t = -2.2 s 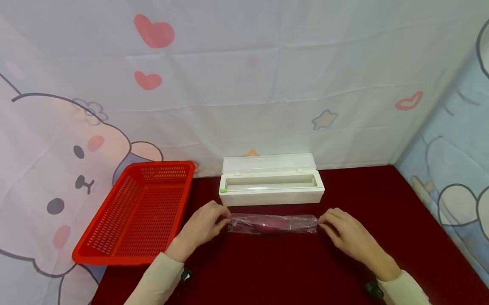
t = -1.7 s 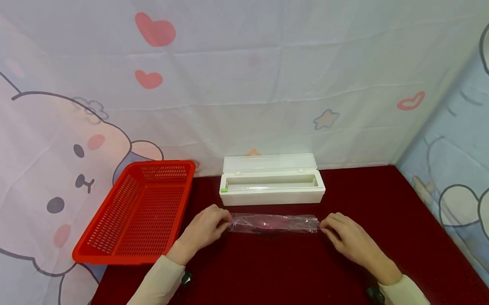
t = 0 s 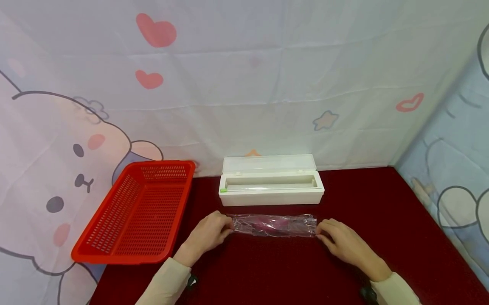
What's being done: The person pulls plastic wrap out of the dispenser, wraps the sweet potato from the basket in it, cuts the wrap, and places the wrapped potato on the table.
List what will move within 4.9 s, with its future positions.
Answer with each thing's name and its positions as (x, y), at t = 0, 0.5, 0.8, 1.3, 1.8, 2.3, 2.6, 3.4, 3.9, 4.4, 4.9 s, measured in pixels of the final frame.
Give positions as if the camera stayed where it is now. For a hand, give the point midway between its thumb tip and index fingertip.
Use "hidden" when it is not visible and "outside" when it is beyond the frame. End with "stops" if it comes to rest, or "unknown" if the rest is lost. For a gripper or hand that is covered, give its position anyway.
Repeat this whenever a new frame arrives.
left hand: (231, 226) (231, 226) (231, 225) (230, 224) (230, 224) (228, 224) (226, 222) (239, 214) (251, 213) (254, 215) (254, 217)
right hand: (312, 232) (311, 231) (309, 230) (311, 228) (309, 228) (309, 225) (307, 224) (294, 218) (285, 216) stops

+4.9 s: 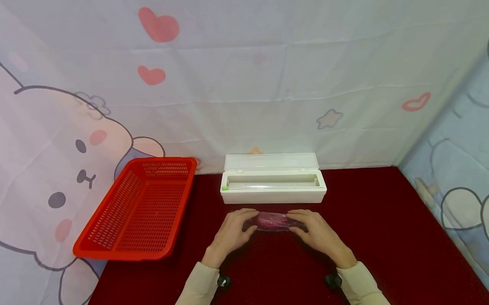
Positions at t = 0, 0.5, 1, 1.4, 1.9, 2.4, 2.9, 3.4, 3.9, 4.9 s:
left hand: (256, 215) (253, 218) (253, 222) (252, 223) (250, 219) (250, 224) stops

